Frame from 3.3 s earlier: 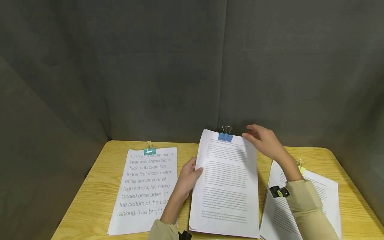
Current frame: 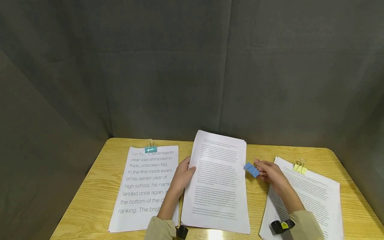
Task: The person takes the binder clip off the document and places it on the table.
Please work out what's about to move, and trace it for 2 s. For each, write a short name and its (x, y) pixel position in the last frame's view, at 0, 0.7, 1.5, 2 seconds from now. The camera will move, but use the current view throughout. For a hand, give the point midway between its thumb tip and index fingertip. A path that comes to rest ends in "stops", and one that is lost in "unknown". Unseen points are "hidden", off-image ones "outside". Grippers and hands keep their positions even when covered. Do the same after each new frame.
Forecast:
blue binder clip: (251, 170) (256, 176) (254, 180) (253, 181)
left hand: (197, 159) (195, 161) (193, 164) (193, 166)
right hand: (252, 159) (254, 164) (250, 168) (248, 171)

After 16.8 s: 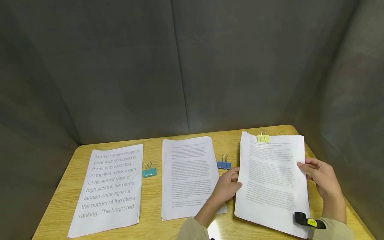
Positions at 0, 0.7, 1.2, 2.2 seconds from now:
small-print paper stack: (272, 181) (233, 166) (206, 168) (201, 170)
yellow binder clip: (263, 139) (225, 121) (194, 124) (192, 125)
left hand: (239, 172) (206, 167) (185, 164) (179, 162)

